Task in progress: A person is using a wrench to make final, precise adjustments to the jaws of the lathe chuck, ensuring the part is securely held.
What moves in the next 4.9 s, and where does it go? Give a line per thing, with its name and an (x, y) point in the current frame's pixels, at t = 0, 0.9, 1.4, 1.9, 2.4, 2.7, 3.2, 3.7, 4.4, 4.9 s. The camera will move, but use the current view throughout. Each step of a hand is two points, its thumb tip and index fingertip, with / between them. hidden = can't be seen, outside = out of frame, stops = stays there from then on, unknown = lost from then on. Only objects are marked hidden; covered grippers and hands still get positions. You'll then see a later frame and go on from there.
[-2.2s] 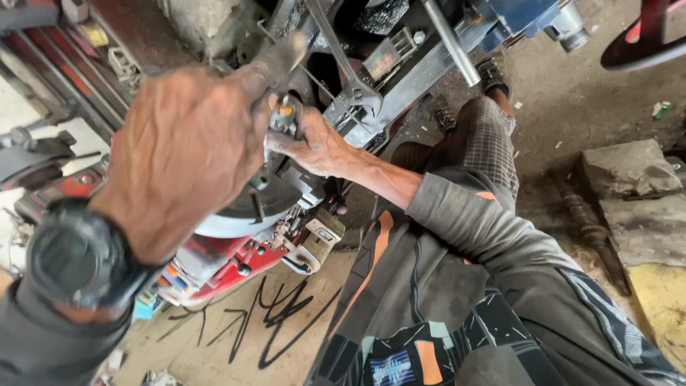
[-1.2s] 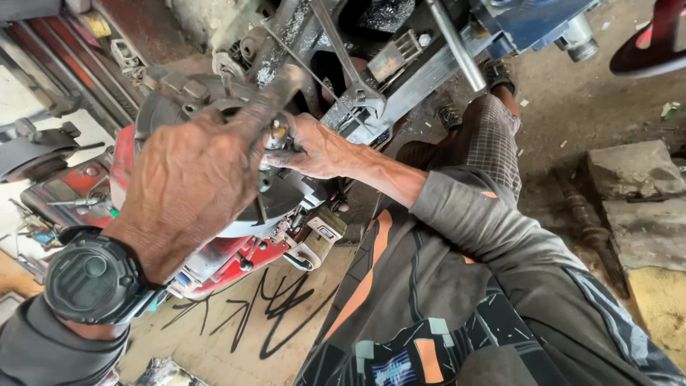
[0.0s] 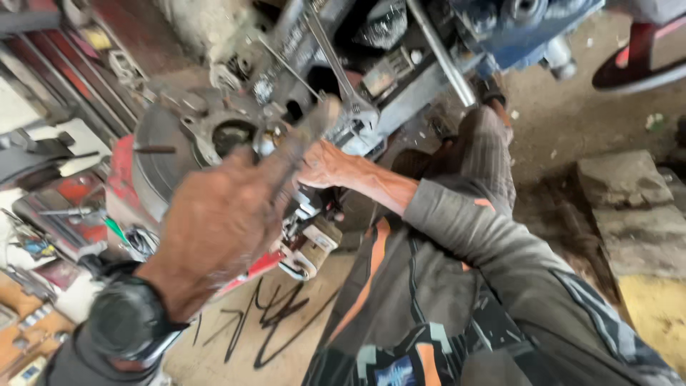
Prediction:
thick steel bar: (309, 129) (309, 66) (288, 112) (259, 105) (58, 65) outside (354, 19) (364, 51) (253, 168) (308, 208)
metal wrench tool with orange mark: (270, 139) (285, 144) (286, 148) (274, 144) (274, 147) (277, 157) hidden hidden hidden (258, 165)
left hand: (288, 186)/(297, 154) (271, 164)/(276, 102) (282, 181)/(286, 125) (251, 157)/(245, 135) outside/(60, 69) outside/(301, 33) unknown
right hand: (285, 170)/(281, 164) (269, 171)/(269, 156) (278, 170)/(281, 175) (265, 174)/(257, 162) (262, 177)/(258, 165) (263, 174)/(255, 161) (264, 174)/(263, 165) (262, 170)/(273, 162) (272, 183)/(257, 136) (271, 183)/(287, 154)

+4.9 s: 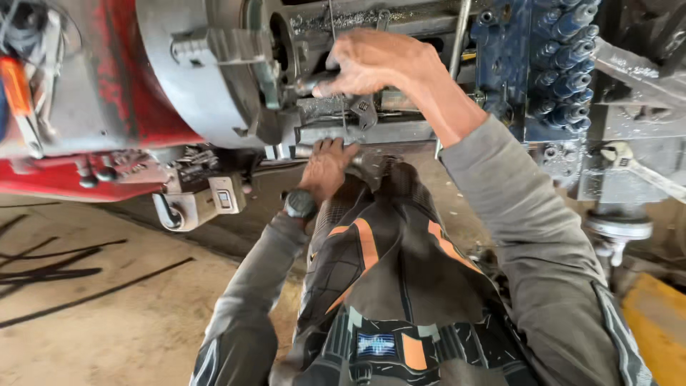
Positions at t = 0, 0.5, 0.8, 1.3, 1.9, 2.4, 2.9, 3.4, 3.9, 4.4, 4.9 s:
thick steel bar: (300, 152) (339, 72) (367, 16) (329, 13) (353, 11) stops
metal wrench tool with orange mark: (316, 81) (318, 82) (314, 82) (311, 81) (323, 82) (335, 84) (337, 82) (343, 77) (325, 54) (341, 74) (347, 90)
left hand: (342, 165)/(363, 149) (344, 151)/(358, 149) (419, 41)/(424, 21) (385, 11)/outside (324, 177)/(321, 177) (237, 156)/(213, 137) (250, 55)/(177, 12) (256, 53)/(186, 13) (259, 46)/(188, 3) (256, 48)/(186, 6) (251, 49)/(186, 10)
right hand: (321, 104)/(340, 94) (310, 105)/(344, 100) (307, 101)/(340, 93) (310, 93)/(342, 84) (328, 97)/(340, 70) (332, 108)/(349, 86) (330, 102)/(335, 80) (332, 99)/(338, 79) (325, 81)/(334, 73) (326, 91)/(350, 96) (333, 87)/(338, 116)

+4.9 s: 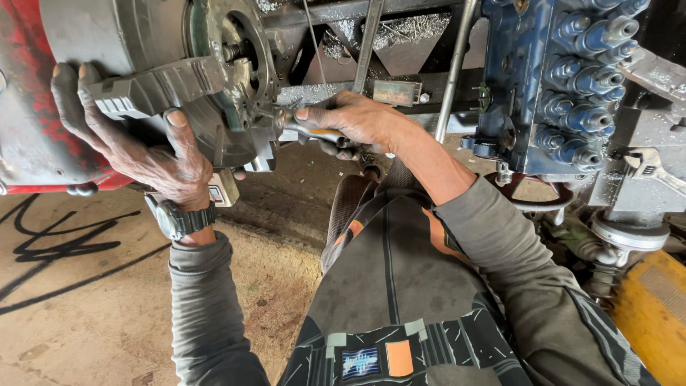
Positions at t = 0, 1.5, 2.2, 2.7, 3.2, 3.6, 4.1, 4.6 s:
metal wrench tool with orange mark: (313, 129) hidden hidden outside stops
dark metal pliers: hidden hidden hidden (331, 175) (289, 162) (282, 124) (274, 113) (271, 111)
left hand: (176, 122)/(90, 79) (172, 118)/(72, 81) (165, 130)/(73, 91) (229, 239)/(228, 216) (273, 180)/(302, 162) (310, 126)/(298, 121) (305, 119)/(295, 113) (301, 117)/(289, 105)

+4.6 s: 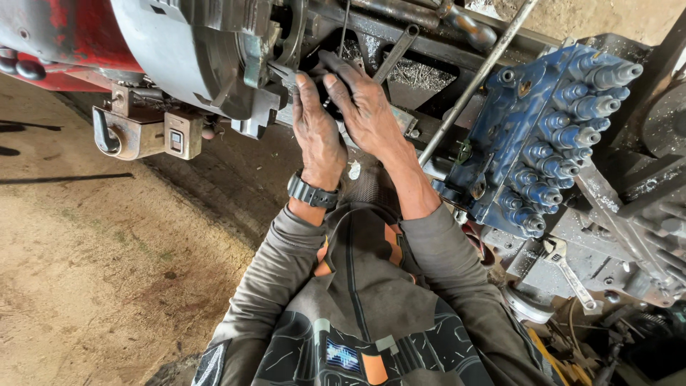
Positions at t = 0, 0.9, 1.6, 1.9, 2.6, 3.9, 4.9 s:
left hand: (317, 97)/(307, 83) (286, 83)/(307, 75) (284, 85)/(306, 68) (287, 83)/(309, 71) (286, 86)/(307, 75) (287, 83)/(306, 84) (183, 101)/(126, 62)
right hand: (328, 87)/(321, 63) (296, 79)/(320, 87) (296, 85)/(322, 104) (296, 83)/(327, 104) (299, 89)/(309, 91) (299, 79)/(294, 94) (294, 80)/(323, 92)

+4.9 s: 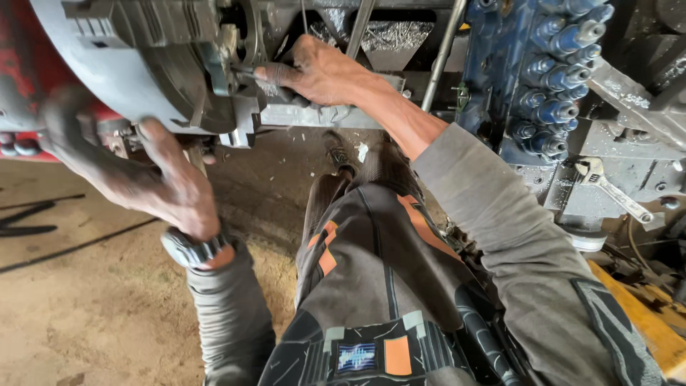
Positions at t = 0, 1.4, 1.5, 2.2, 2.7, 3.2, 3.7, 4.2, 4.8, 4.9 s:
dark metal pliers: (263, 75) (288, 86) (277, 82) (284, 83) (290, 84) (267, 77) (274, 75) (267, 74) (273, 78) (274, 69)
left hand: (150, 128)/(83, 105) (172, 55)/(61, 20) (169, 53)/(57, 20) (193, 57)/(102, 76) (175, 46)/(53, 4) (150, 60)/(46, 24) (169, 63)/(64, 27) stops
right hand: (263, 76)/(296, 80) (288, 110)/(298, 115) (282, 105)/(295, 109) (281, 87)/(309, 81) (278, 88)/(289, 100) (257, 81)/(289, 103) (271, 87)/(308, 103) (257, 76)/(297, 99) (273, 92)/(292, 89) (272, 93)/(293, 89)

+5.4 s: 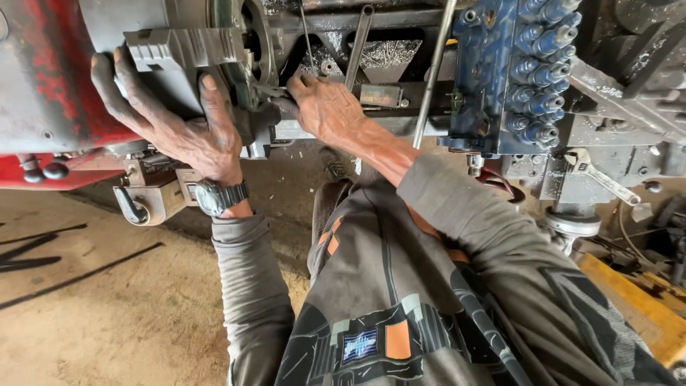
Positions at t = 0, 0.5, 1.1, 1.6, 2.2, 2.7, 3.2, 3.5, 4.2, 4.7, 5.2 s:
dark metal pliers: (281, 94) (325, 80) (298, 119) (270, 105) (271, 98) (273, 91) (270, 85) (297, 104) (262, 100) (266, 101) (254, 99)
left hand: (209, 86)/(118, 61) (211, 83)/(117, 60) (303, 142)/(282, 145) (310, 131)/(278, 131) (306, 122)/(292, 99) (344, 119)/(308, 103) (309, 96)/(300, 86) (280, 102)/(276, 73) (269, 110)/(291, 115) (266, 110)/(294, 116) (264, 109)/(297, 111)
right hand: (279, 111)/(294, 87) (324, 90)/(325, 87) (308, 116)/(296, 139) (279, 107)/(290, 122) (276, 98)/(282, 99) (267, 98)/(273, 95) (259, 93)/(282, 85) (257, 94)/(274, 96) (257, 102)/(265, 100) (314, 79)/(324, 73) (343, 74)/(348, 61)

